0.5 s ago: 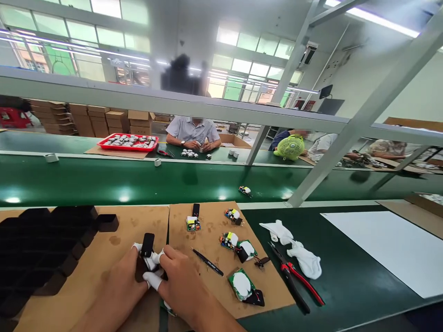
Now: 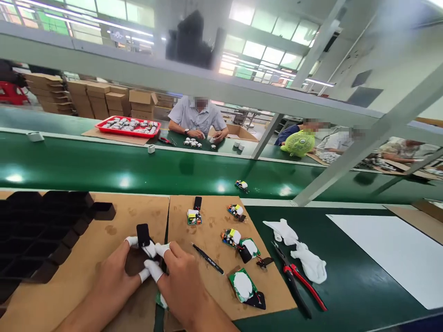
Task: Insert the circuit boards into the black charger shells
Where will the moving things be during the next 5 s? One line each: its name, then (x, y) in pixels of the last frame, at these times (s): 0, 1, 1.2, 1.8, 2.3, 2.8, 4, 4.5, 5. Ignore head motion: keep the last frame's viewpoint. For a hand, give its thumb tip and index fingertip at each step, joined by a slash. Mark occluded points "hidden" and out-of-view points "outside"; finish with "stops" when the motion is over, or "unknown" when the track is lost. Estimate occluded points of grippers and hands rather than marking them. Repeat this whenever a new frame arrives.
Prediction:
black charger shell with board and cap: (144, 255) (149, 259) (150, 258) (144, 252) (146, 250) (140, 252) (119, 273) (114, 276) (113, 276)
left hand: (143, 263)/(144, 247) (149, 275)/(156, 243) (149, 275)/(156, 247) (151, 266)/(144, 253) (149, 265)/(136, 257) (144, 261)/(132, 257) (99, 221)/(95, 221) (105, 223)/(99, 221) (107, 224)/(103, 222)
right hand: (149, 261)/(153, 263) (169, 246)/(148, 241) (164, 249)/(160, 252) (151, 253)/(142, 254) (156, 253)/(154, 269) (143, 259)/(145, 265) (127, 280)/(114, 279) (123, 284)/(109, 284) (122, 285)/(109, 281)

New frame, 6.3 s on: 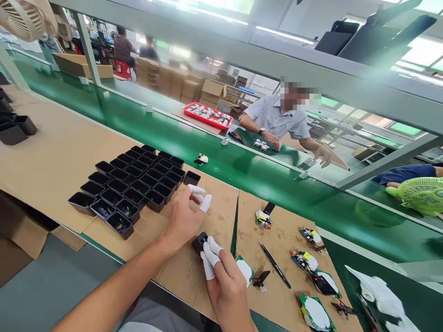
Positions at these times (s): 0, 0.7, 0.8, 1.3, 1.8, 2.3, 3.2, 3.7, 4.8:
black charger shell with board and cap: (201, 243) (201, 247) (203, 252) (201, 251) (225, 274) (204, 256) (203, 255) (202, 254) (211, 257)
right hand: (209, 261)/(198, 243) (212, 267)/(203, 253) (212, 271)/(202, 257) (213, 274)/(200, 266) (235, 276)/(234, 264) (211, 274)/(202, 269) (209, 274)/(202, 255) (210, 273)/(203, 254) (220, 262)/(219, 252)

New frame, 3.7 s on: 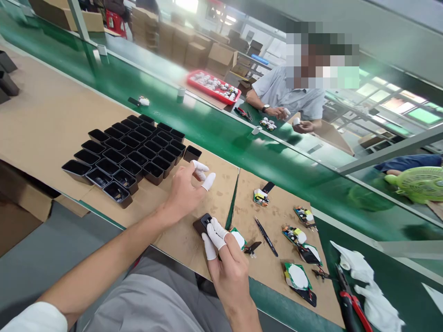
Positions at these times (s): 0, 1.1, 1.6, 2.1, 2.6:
black charger shell with board and cap: (204, 224) (211, 226) (254, 227) (264, 162) (249, 154)
left hand: (210, 175)/(207, 173) (210, 174)/(206, 172) (212, 180)/(209, 178) (220, 188)/(218, 189) (221, 187)/(220, 189)
right hand: (210, 241)/(205, 224) (220, 232)/(220, 223) (255, 235)/(247, 223) (262, 156)/(266, 152) (248, 146)/(252, 143)

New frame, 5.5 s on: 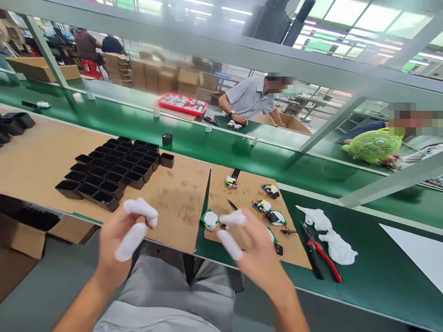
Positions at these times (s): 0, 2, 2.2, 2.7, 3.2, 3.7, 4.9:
black charger shell: (105, 200) (132, 197) (185, 188) (203, 191) (204, 187) stops
green circuit board with black cap: (210, 219) (215, 195) (224, 188) (232, 183) (223, 186) (212, 190) (207, 186)
left hand: (146, 218)/(148, 215) (134, 202)/(139, 201) (184, 199)/(184, 199) (203, 200)/(203, 186) (203, 196)/(208, 175) stops
right hand: (218, 232)/(220, 218) (216, 197)/(214, 183) (229, 184)/(221, 177) (236, 186)/(241, 174) unknown

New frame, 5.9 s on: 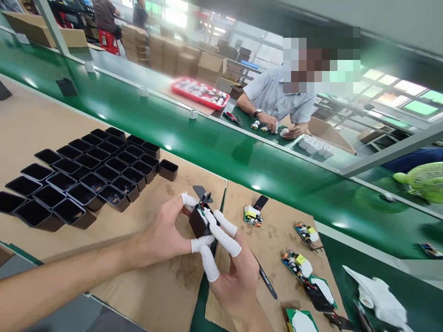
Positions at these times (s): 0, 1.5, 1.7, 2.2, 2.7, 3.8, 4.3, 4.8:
black charger shell: (201, 222) (210, 221) (209, 222) (206, 226) (205, 225) (201, 226) (198, 222) (198, 222)
green circuit board with black cap: (207, 216) (202, 195) (201, 194) (205, 198) (203, 198) (195, 199) (192, 193) (190, 194)
black pen-like tool: (267, 281) (267, 281) (267, 281) (259, 259) (254, 244) (243, 249) (230, 247) (230, 247)
left hand: (212, 237)/(201, 213) (211, 231)/(209, 205) (213, 229)/(210, 204) (211, 235)/(209, 211) (210, 236)/(205, 211) (208, 240)/(200, 215) (204, 231)/(198, 208) (202, 229)/(198, 209)
right hand: (205, 246)/(213, 221) (200, 238)/(208, 224) (198, 235)/(206, 227) (245, 244)/(258, 258) (249, 242)/(248, 243) (226, 241)/(218, 245) (215, 235)/(208, 234) (213, 234)/(205, 249)

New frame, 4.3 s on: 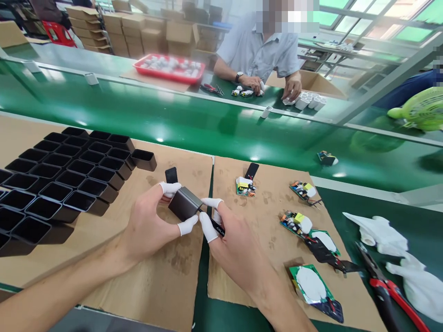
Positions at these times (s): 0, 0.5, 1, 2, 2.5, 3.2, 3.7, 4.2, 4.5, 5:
black charger shell: (185, 205) (184, 205) (183, 206) (175, 197) (181, 204) (186, 212) (183, 213) (187, 214) (188, 211) (282, 215)
green circuit board with black cap: (172, 176) (168, 178) (165, 179) (171, 167) (185, 176) (197, 198) (184, 211) (187, 210) (190, 205) (250, 162)
black pen-like tool: (215, 224) (213, 224) (214, 227) (224, 212) hidden hidden hidden (234, 214) stops
left hand: (193, 213)/(181, 191) (190, 211)/(181, 192) (188, 213)/(177, 192) (180, 202)/(176, 180) (183, 204)/(186, 194) (189, 216)/(193, 210) (191, 234)/(190, 188) (187, 224)/(179, 213) (188, 224)/(182, 210) (181, 222)/(179, 201)
right hand: (205, 215)/(199, 215) (202, 214)/(196, 231) (199, 219)/(206, 239) (214, 206)/(217, 207) (208, 206)/(214, 211) (211, 207)/(215, 213) (207, 210)/(208, 211) (192, 225)/(183, 215) (193, 222)/(182, 214) (277, 216)/(265, 199)

